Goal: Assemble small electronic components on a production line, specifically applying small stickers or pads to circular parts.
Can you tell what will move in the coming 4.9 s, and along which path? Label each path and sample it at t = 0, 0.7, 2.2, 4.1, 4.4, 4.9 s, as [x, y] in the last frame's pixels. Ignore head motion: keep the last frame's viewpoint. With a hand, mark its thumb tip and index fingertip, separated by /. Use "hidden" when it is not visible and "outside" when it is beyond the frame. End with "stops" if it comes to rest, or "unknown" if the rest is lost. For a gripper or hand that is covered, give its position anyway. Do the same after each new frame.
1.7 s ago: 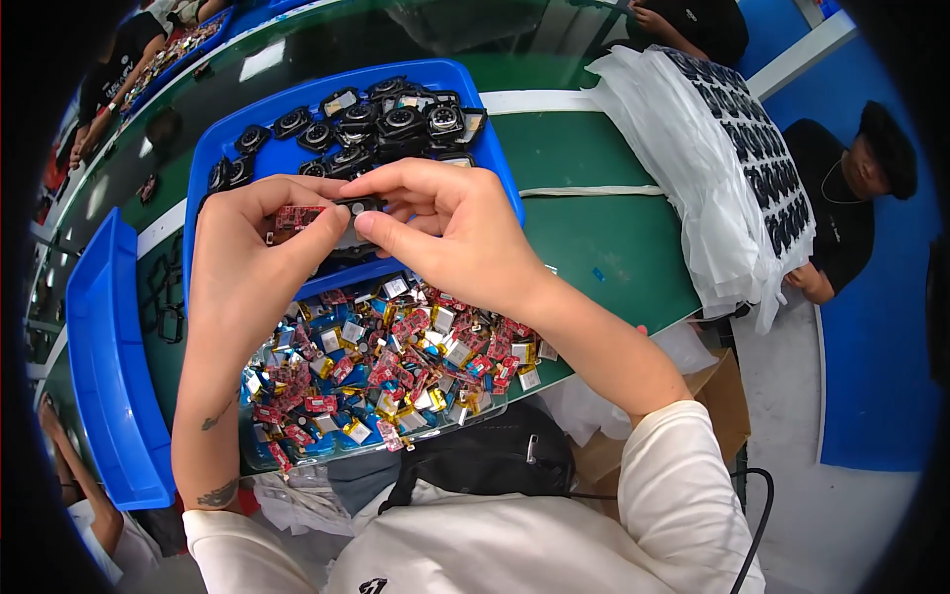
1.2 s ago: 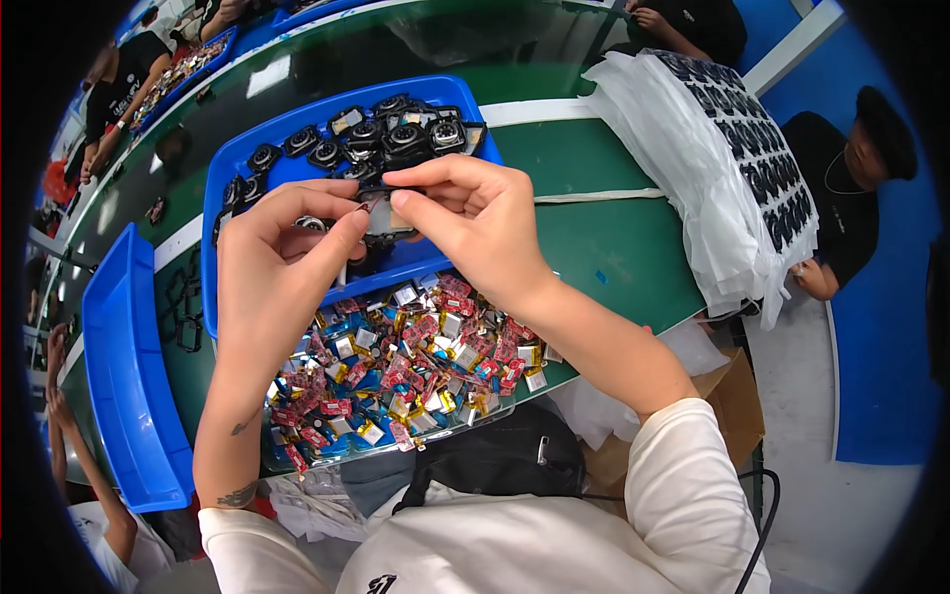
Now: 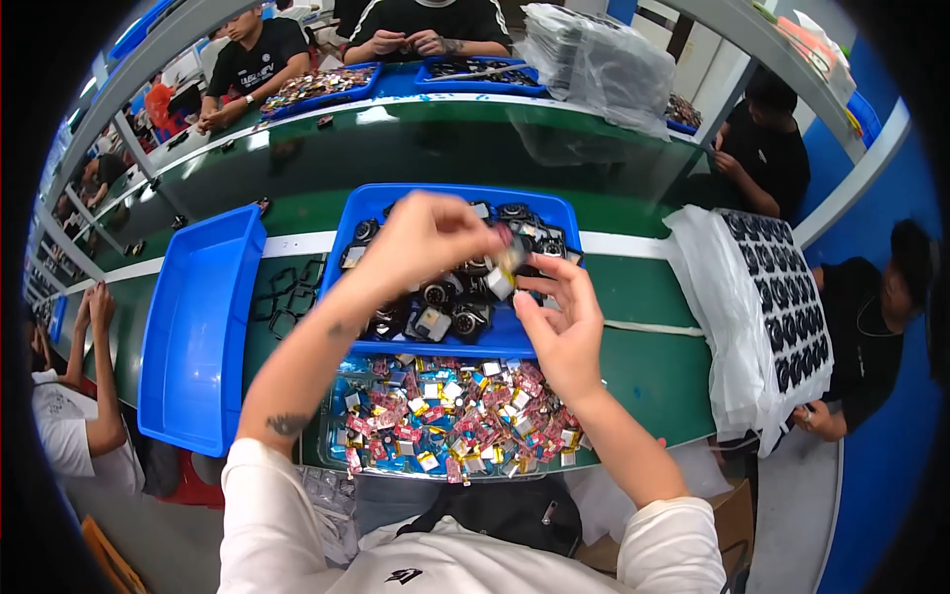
black watch case: [512, 248] [437, 164] [316, 201] stops
red circuit board with battery: [502, 245] [440, 170] [310, 203] stops
left hand: [496, 240]/[484, 246] [441, 157]/[426, 163] [309, 258]/[316, 257] [334, 288]/[338, 279] [358, 328]/[365, 318] [394, 347]/[394, 331]
right hand: [520, 294]/[533, 266] [501, 317]/[501, 306] [655, 320]/[694, 276] [448, 412]/[453, 381] [440, 415]/[447, 395] [471, 341]/[467, 306]

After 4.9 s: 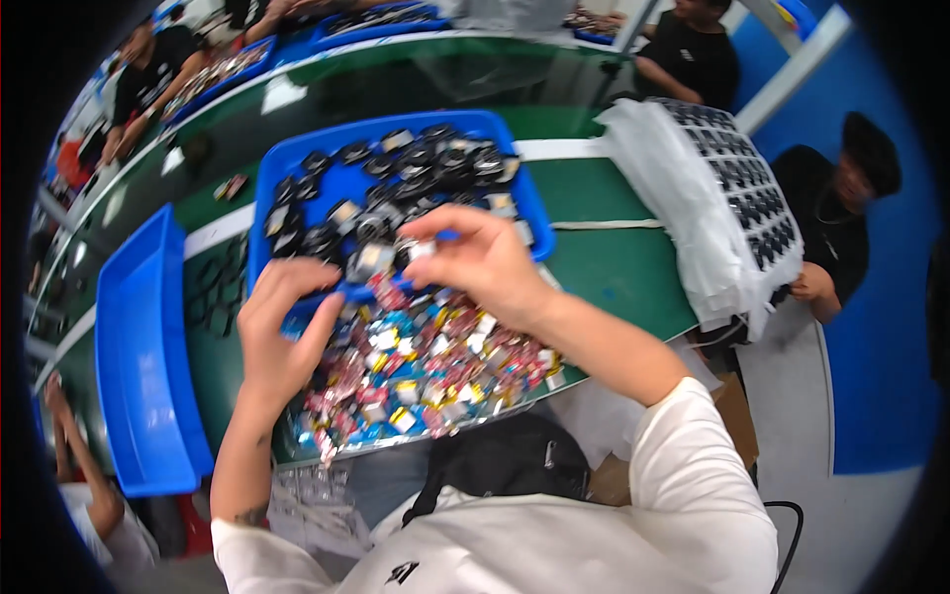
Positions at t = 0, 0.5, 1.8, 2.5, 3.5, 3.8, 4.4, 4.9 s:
black watch case: hidden hidden hidden hidden hidden hidden [367, 237] [377, 297]
red circuit board with battery: [395, 279] [388, 267] [409, 290] [348, 313] [349, 321] [347, 319] [290, 286] [331, 315]
left hand: [337, 300]/[333, 280] [388, 285]/[375, 266] [425, 295]/[415, 283] [392, 299]/[393, 298] [396, 308]/[396, 308] [390, 314]/[393, 310] [332, 264]/[338, 261] [374, 297]/[377, 296]
right hand: [418, 269]/[406, 233] [402, 313]/[415, 253] [445, 283]/[426, 267] [423, 285]/[416, 276] [422, 295]/[418, 297] [437, 300]/[437, 299] [389, 240]/[380, 216] [401, 288]/[398, 261]

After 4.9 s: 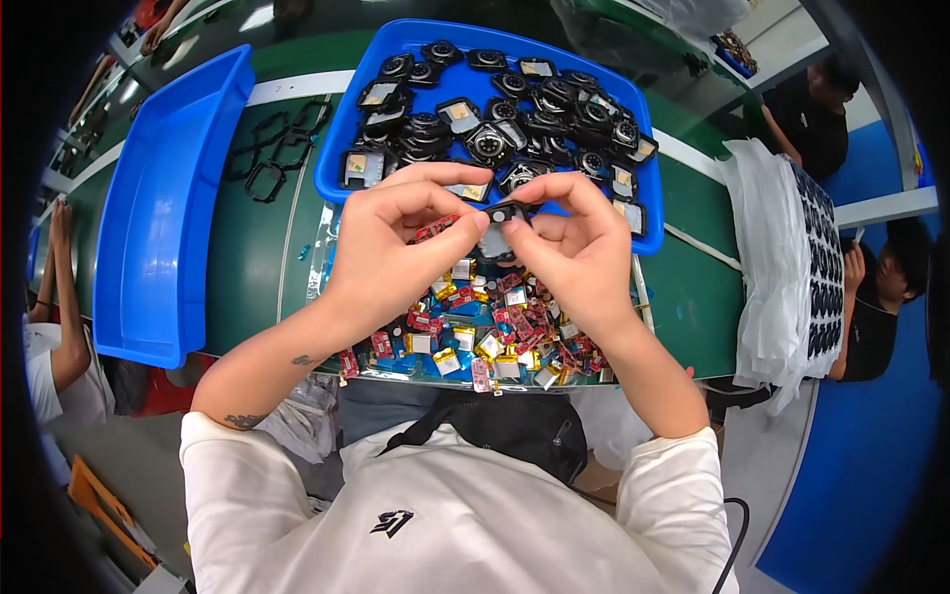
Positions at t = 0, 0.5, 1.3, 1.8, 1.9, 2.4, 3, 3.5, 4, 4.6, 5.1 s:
black watch case: [500, 230] [505, 232] [540, 218] [536, 226] [534, 222] [601, 197] [639, 78] [632, 63] stops
red circuit board with battery: [435, 229] [433, 234] [496, 219] [507, 227] [509, 220] [542, 222] [626, 81] [620, 66] stops
left hand: [477, 223]/[479, 223] [475, 229]/[478, 227] [489, 239]/[482, 233] [490, 240]/[491, 239] [489, 236]/[486, 234] [504, 231]/[496, 217] [335, 76]/[334, 99] [369, 79]/[364, 104] [411, 119]/[387, 126] [474, 194]/[460, 181] [500, 270]/[515, 237]
right hand: [510, 226]/[518, 194] [500, 236]/[495, 198] [527, 216]/[541, 192] [524, 226]/[538, 203] [518, 235]/[537, 209] [538, 223]/[541, 195] [632, 74]/[634, 83] [588, 166]/[583, 157] [512, 255]/[522, 224] [525, 255]/[533, 237] [544, 233]/[539, 180]

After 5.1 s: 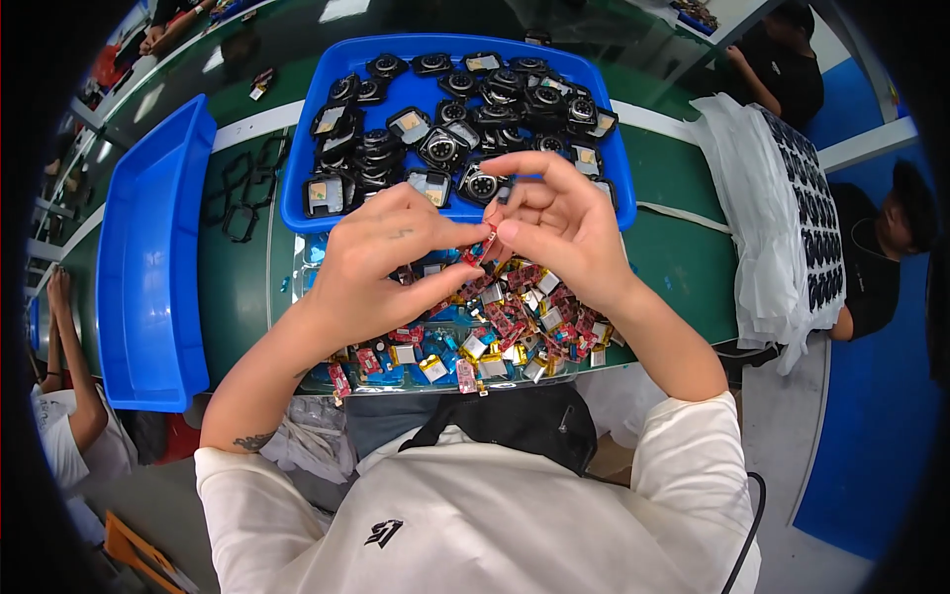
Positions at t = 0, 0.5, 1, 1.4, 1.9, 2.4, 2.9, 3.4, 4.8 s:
black watch case: [479, 183] [479, 183] [479, 183] [479, 183] [479, 183] [479, 183] [479, 183] [479, 183] [483, 236]
red circuit board with battery: [484, 247] [475, 236] [473, 246] [472, 258] [457, 241] [436, 241] [432, 240] [389, 193] [424, 243]
left hand: [467, 272]/[474, 237] [454, 249]/[456, 230] [456, 248]/[456, 230] [456, 260]/[449, 250] [459, 254]/[455, 232] [462, 252]/[462, 242] [462, 250]/[465, 243] [412, 193]/[420, 188] [455, 240]/[456, 232]
right hand: [501, 228]/[489, 176] [496, 228]/[497, 218] [496, 249]/[507, 243] [492, 256]/[494, 250] [506, 234]/[502, 220] [505, 246]/[489, 237] [502, 252]/[488, 229] [503, 252]/[465, 237] [487, 247]/[464, 202]

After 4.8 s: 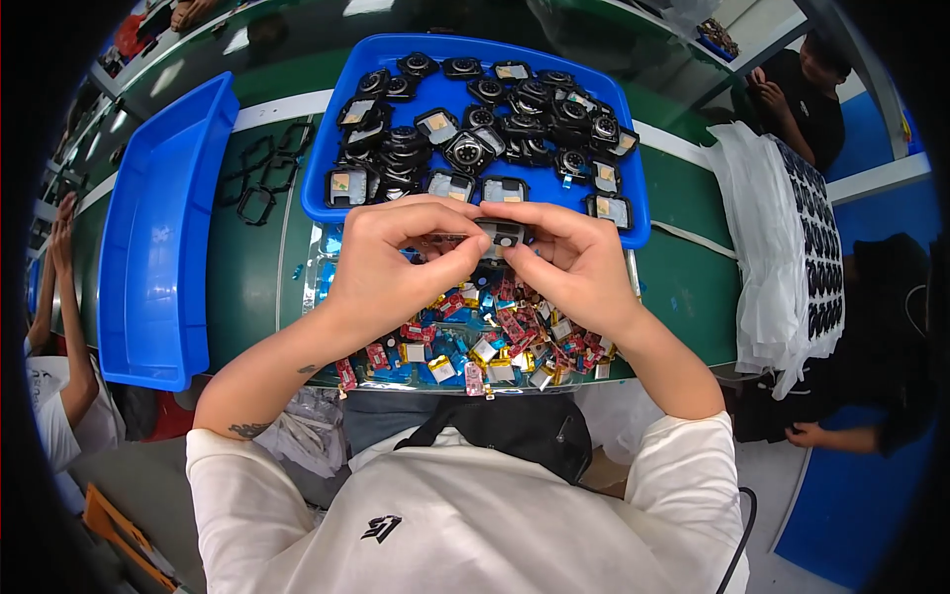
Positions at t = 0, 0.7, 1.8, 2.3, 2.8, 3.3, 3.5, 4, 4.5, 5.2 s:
black watch case: [502, 241] [496, 247] [503, 246] [523, 233] [516, 239] [511, 242] [548, 188] [611, 72] [578, 52] [578, 52]
red circuit board with battery: [445, 242] [438, 241] [454, 253] [490, 244] [498, 237] [499, 239] [538, 191] [605, 71] [578, 52] [578, 52]
left hand: [477, 242]/[478, 234] [473, 238]/[470, 233] [485, 253]/[484, 237] [479, 250]/[483, 233] [486, 248]/[481, 237] [491, 251]/[483, 238] [482, 236]/[481, 229] [499, 268]/[498, 261] [460, 233]/[453, 214] [455, 232]/[445, 218]
right hand: [506, 252]/[488, 206] [499, 250]/[481, 211] [517, 237]/[498, 213] [525, 229]/[518, 203] [517, 243]/[514, 212] [516, 242]/[515, 213] [558, 184]/[557, 161] [608, 67]/[606, 67] [668, 60]/[673, 104] [529, 290]/[541, 265]

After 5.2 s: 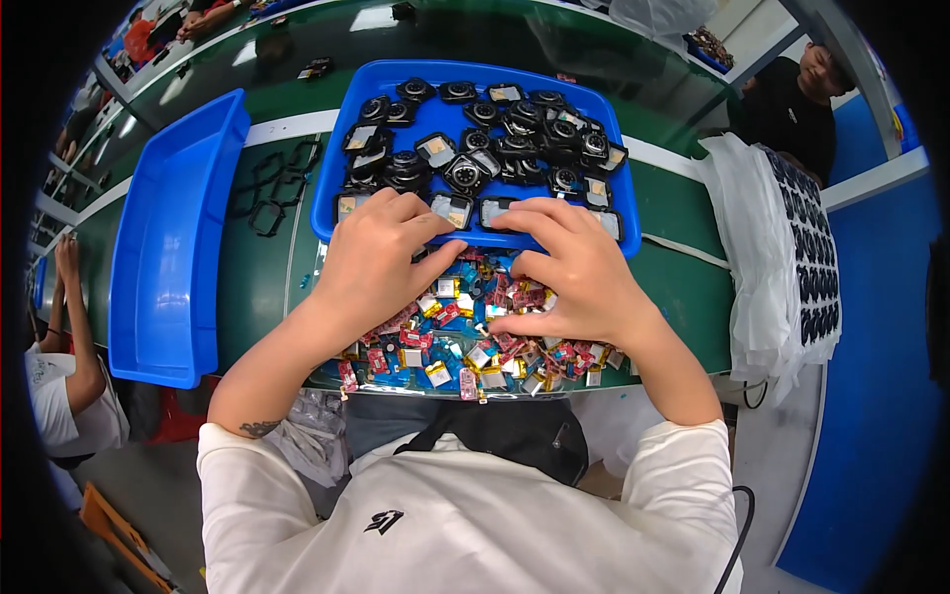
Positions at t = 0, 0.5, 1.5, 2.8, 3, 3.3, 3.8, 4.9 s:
red circuit board with battery: hidden [504, 283] [503, 282] [460, 287] [440, 291] [431, 258] [439, 254] [440, 266]
black watch case: [497, 212] [497, 212] [497, 212] [497, 212] [497, 212] [497, 212] [497, 212] [499, 268]
left hand: [452, 245]/[443, 232] [488, 295]/[492, 266] [488, 295]/[489, 290] [491, 300]/[488, 293] [481, 301]/[481, 295] [468, 261]/[469, 257] [475, 258]/[476, 252] [477, 270]/[478, 263]
right hand: [522, 300]/[532, 277] [526, 280]/[528, 271] [520, 269]/[521, 267] [519, 295]/[517, 303] [523, 281]/[532, 287] [513, 282]/[515, 258] [533, 208]/[541, 192] [508, 283]/[495, 245]

